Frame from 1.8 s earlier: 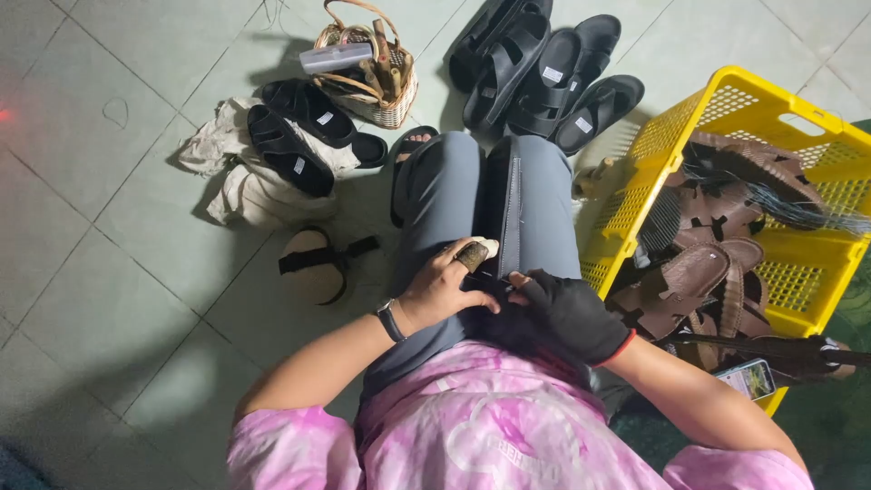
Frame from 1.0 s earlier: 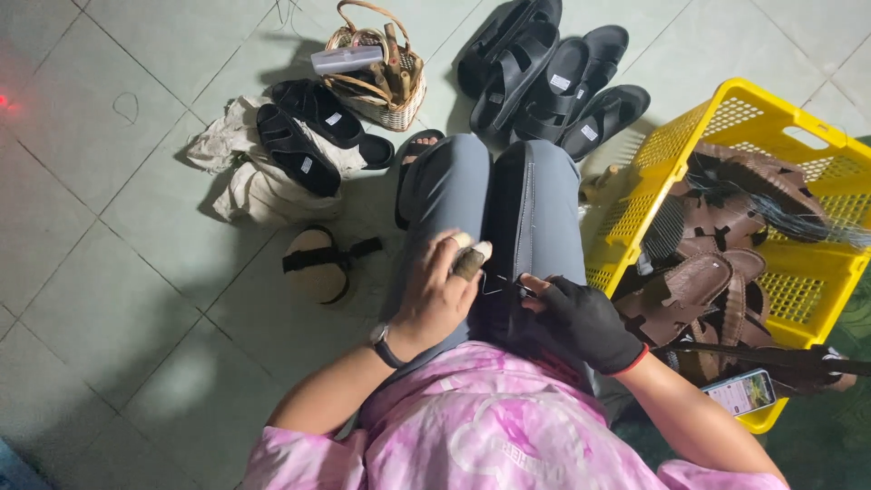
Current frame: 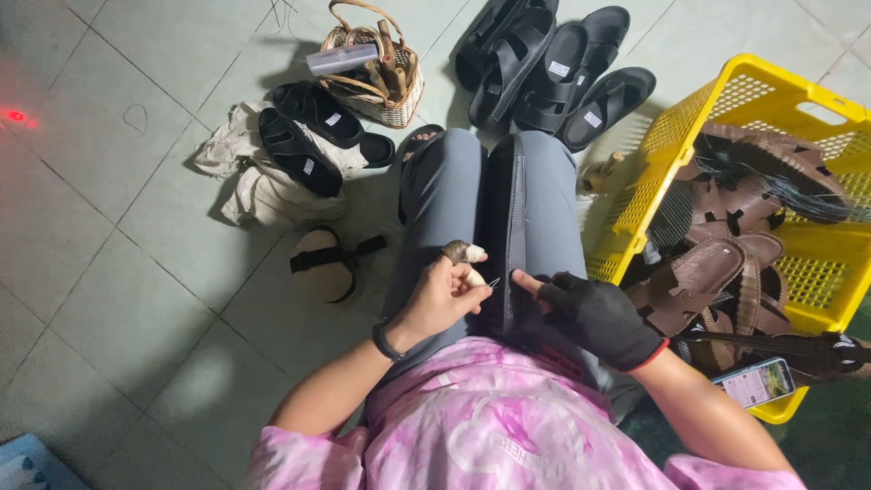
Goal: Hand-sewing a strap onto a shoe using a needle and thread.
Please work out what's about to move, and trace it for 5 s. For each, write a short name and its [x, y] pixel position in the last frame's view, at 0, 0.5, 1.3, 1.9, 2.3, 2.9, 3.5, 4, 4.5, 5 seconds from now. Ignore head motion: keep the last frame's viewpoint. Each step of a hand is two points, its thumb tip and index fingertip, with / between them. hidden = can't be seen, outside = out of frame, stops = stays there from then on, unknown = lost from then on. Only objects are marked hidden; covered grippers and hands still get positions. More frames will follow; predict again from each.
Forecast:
wooden-handled sewing awl: [528, 289] [542, 301] [536, 298] [539, 290] [595, 238] [526, 279] [527, 281] [527, 282] [523, 278] [551, 289]
thin sewing thread: [493, 283] [517, 302] [509, 292] [518, 271] [527, 268] hidden hidden hidden hidden [521, 282]
left hand: [485, 292]/[480, 256] [511, 292]/[501, 298] [496, 296]/[474, 313] [494, 294]/[475, 266] [429, 248]/[426, 255] [507, 309]/[489, 236] [497, 309]/[491, 245] [512, 301]/[482, 249] [490, 279]/[481, 257] [515, 288]/[493, 279]
right hand: [539, 317]/[529, 284] [550, 325]/[554, 316] [531, 332]/[570, 330] [519, 297]/[520, 291] [576, 254]/[577, 237] [535, 295]/[534, 286] [545, 304]/[525, 275] [529, 300]/[528, 279] [523, 294]/[515, 265] [568, 320]/[552, 287]

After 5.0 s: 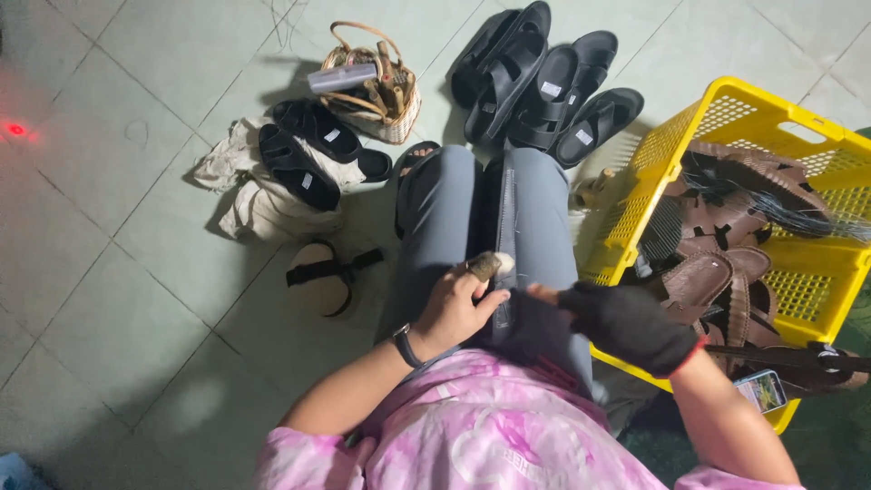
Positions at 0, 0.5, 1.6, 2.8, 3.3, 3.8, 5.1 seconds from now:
wooden-handled sewing awl: [547, 298] [687, 221] [598, 240] [525, 279] [519, 279] [519, 283] [512, 289]
thin sewing thread: [517, 291] [575, 261] [514, 281] [510, 265] hidden hidden [485, 277]
left hand: [511, 297]/[490, 288] [491, 291]/[495, 269] [477, 283]/[472, 283] [488, 300]/[449, 265] [500, 309]/[484, 239] [497, 314]/[483, 250] [480, 301]/[471, 282]
right hand: [564, 330]/[548, 296] [665, 237]/[692, 214] [565, 298]/[554, 275] [512, 293]/[508, 283] [527, 295]/[511, 268] [533, 297]/[506, 270] [515, 314]/[518, 290]

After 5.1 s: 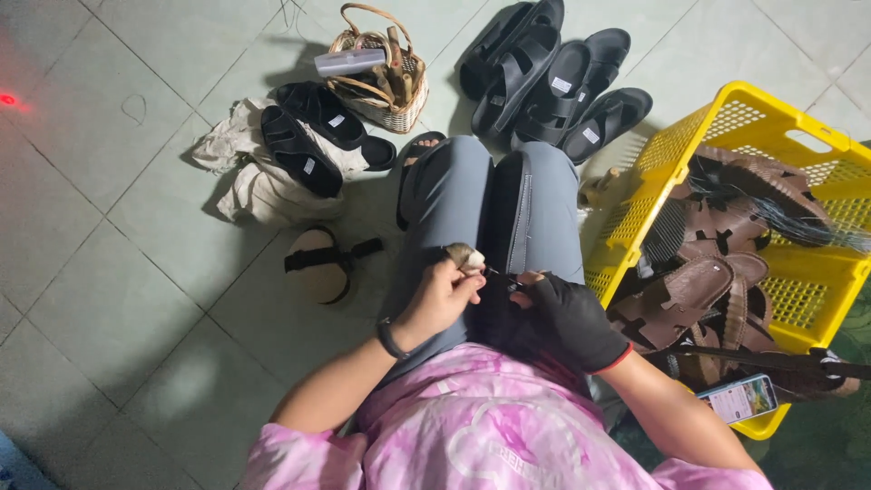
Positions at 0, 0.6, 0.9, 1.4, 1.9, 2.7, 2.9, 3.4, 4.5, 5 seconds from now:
wooden-handled sewing awl: [520, 286] [584, 293] [540, 297] [778, 238] [540, 296] [549, 271] [661, 238] [528, 280] [561, 299] [537, 288]
thin sewing thread: [493, 274] [535, 285] [518, 288] [501, 275] [484, 262] [480, 269] [444, 256] [492, 270] hidden hidden
left hand: [487, 297]/[477, 278] [518, 301]/[508, 275] [517, 299]/[502, 303] [507, 303]/[491, 270] [443, 217]/[470, 216] [497, 291]/[464, 256] [501, 292]/[469, 251] [518, 300]/[490, 239] [503, 302]/[492, 227] [517, 304]/[505, 240]
right hand: [522, 312]/[525, 288] [606, 316]/[585, 288] [546, 317]/[545, 300] [834, 249]/[860, 200] [528, 308]/[526, 299] [520, 291]/[516, 283] [523, 291]/[520, 283] [536, 294]/[532, 282] [601, 238]/[599, 219] [543, 305]/[525, 269]

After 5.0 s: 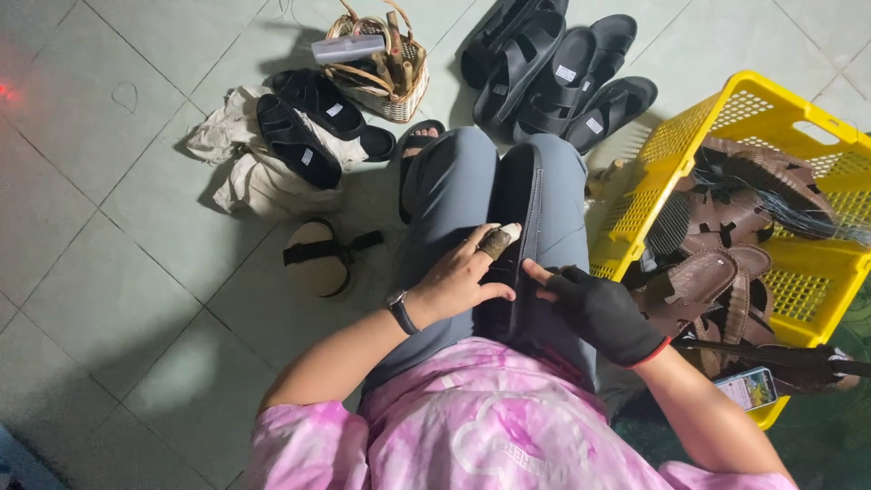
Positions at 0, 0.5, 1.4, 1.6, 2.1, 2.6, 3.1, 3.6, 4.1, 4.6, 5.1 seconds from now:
wooden-handled sewing awl: [542, 283] [534, 282] [582, 275] [553, 298] [541, 279] [724, 215] [546, 281] [638, 263] [540, 292] [551, 283] [550, 268]
thin sewing thread: hidden hidden hidden hidden [522, 275] [566, 256] [516, 277] [510, 278] [504, 280] [524, 273] [460, 251]
left hand: [521, 299]/[509, 234] [517, 300]/[500, 233] [520, 284]/[509, 258] [522, 283]/[503, 286] [523, 281]/[506, 290] [516, 296]/[505, 291] [519, 295]/[496, 298] [510, 292]/[486, 262] [489, 252]/[483, 273] [496, 275]/[477, 272] [416, 217]/[405, 232]
right hand: [547, 301]/[529, 264] [539, 294]/[529, 263] [592, 300]/[570, 260] [555, 320]/[551, 291] [544, 301]/[548, 285] [680, 244]/[666, 245] [552, 305]/[551, 283] [640, 279]/[629, 266] [530, 304]/[531, 271] [526, 290]/[527, 284] [542, 287]/[539, 251]

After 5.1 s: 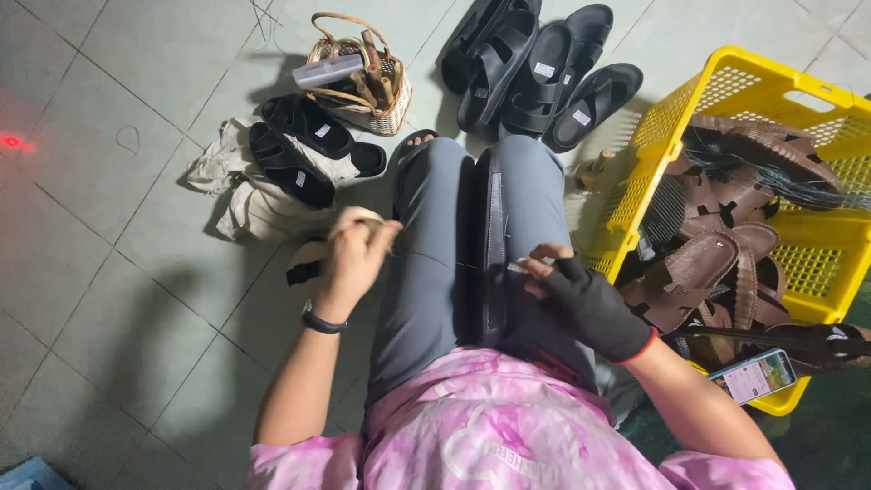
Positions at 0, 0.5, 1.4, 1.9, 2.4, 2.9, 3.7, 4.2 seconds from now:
black sandal: [490, 248] [490, 247] [497, 264] [502, 266] [495, 261] stops
wooden-handled sewing awl: [531, 271] [523, 278] [517, 295] [523, 299] [568, 300] [626, 300] [543, 306] [533, 294]
thin sewing thread: [442, 261] hidden hidden [491, 285] [488, 290] [484, 296] [473, 286] [477, 281]
left hand: [396, 232]/[387, 247] [493, 293]/[483, 225] [492, 316]/[469, 274] [485, 303]/[482, 271] [515, 305]/[498, 288] [500, 325]/[484, 318] [457, 262]/[475, 272] [490, 300]/[454, 274]
right hand: [527, 289]/[520, 254] [533, 292]/[512, 264] [521, 315]/[518, 288] [521, 319]/[513, 284] [587, 323]/[558, 294] [615, 329]/[613, 324] [528, 321]/[526, 312] [516, 301]/[516, 290]

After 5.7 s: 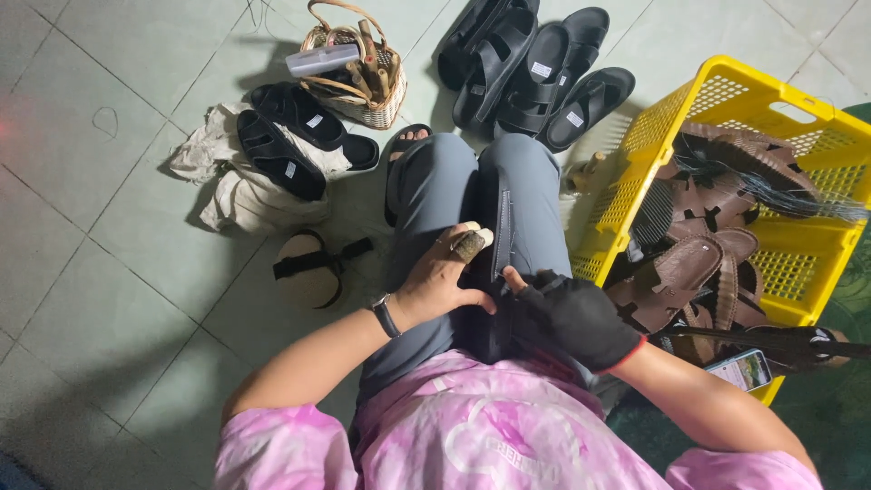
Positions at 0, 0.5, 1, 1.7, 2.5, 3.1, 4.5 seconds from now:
wooden-handled sewing awl: [520, 287] [524, 283] [524, 286] [525, 281] [559, 281] [767, 196] [546, 250]
thin sewing thread: hidden hidden [484, 281] [487, 271] [522, 274] hidden [477, 257]
left hand: [498, 312]/[489, 237] [505, 313]/[492, 240] [490, 295]/[470, 281] [491, 285]/[482, 273] [512, 276]/[501, 269] [498, 293]/[489, 286] [463, 261]/[443, 239]
right hand: [524, 307]/[504, 269] [526, 307]/[512, 263] [532, 301]/[513, 267] [522, 298]/[512, 265] [564, 314]/[558, 296] [703, 221]/[714, 213] [537, 245]/[542, 239]

